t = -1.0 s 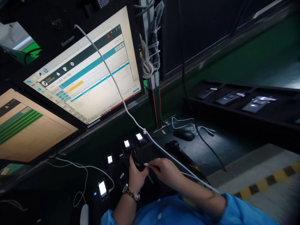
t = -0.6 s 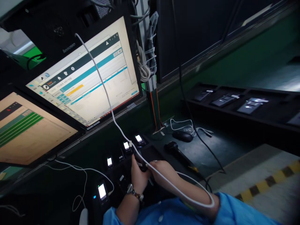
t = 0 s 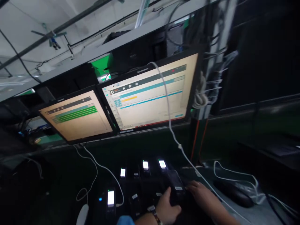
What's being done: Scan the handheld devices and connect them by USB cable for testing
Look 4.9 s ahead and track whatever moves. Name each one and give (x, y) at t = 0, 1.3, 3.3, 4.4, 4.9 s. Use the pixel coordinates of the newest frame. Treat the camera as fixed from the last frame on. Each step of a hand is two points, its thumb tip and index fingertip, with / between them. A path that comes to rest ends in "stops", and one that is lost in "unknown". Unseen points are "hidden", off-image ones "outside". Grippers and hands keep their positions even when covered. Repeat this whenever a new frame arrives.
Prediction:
black handheld device: (135, 171) hidden hidden hidden (129, 163)
black barcode scanner with blue light: (100, 204) (100, 204) hidden (100, 204) (93, 205)
thin white USB cable: (103, 167) (112, 159) (84, 170) stops
left hand: (182, 210)/(170, 187) (114, 210)/(102, 197) unknown
right hand: (193, 187)/(186, 190) (130, 197)/(128, 200) (132, 173)/(135, 171) unknown

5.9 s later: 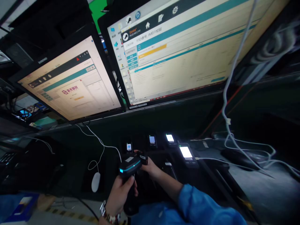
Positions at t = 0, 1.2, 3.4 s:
black handheld device: (142, 159) (145, 170) hidden
black barcode scanner with blue light: (130, 175) (109, 169) hidden
left hand: (133, 175)/(133, 179) (104, 166)/(106, 170) unknown
right hand: (138, 166)/(134, 152) (144, 157)/(142, 157) (123, 175)/(119, 181)

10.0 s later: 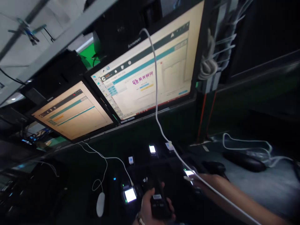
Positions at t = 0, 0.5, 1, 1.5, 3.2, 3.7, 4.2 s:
black handheld device: (158, 200) (158, 206) (155, 200) (154, 191) (150, 191) (154, 197) (162, 197)
black barcode scanner: (216, 170) (216, 170) (221, 174) (223, 164) hidden (224, 179) (224, 179)
white USB cable with cable tie: (196, 135) (178, 155) (202, 130) (202, 130) (186, 132) (183, 152) (191, 151)
left hand: (153, 189)/(163, 188) (150, 188)/(166, 189) (151, 189)/(159, 187) (160, 202)/(158, 184) (147, 184)/(156, 185) (153, 190)/(164, 192) (156, 184)/(170, 192)

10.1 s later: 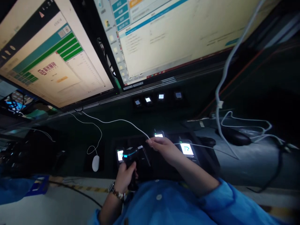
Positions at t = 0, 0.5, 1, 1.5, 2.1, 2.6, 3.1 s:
black barcode scanner with blue light: (132, 161) (133, 158) (101, 151) (108, 156) (108, 156) (108, 156) hidden
thin white USB cable: (115, 121) (118, 120) (118, 123) (117, 127) (117, 128) (115, 126) (113, 124)
left hand: (136, 161)/(134, 167) (139, 158)/(135, 164) (107, 154)/(107, 154) (109, 155)/(110, 151) (125, 153)/(120, 148) unknown
right hand: (147, 141)/(146, 144) (150, 142)/(148, 146) (149, 147)/(146, 148) (147, 153)/(149, 152) (144, 153)/(148, 153) unknown

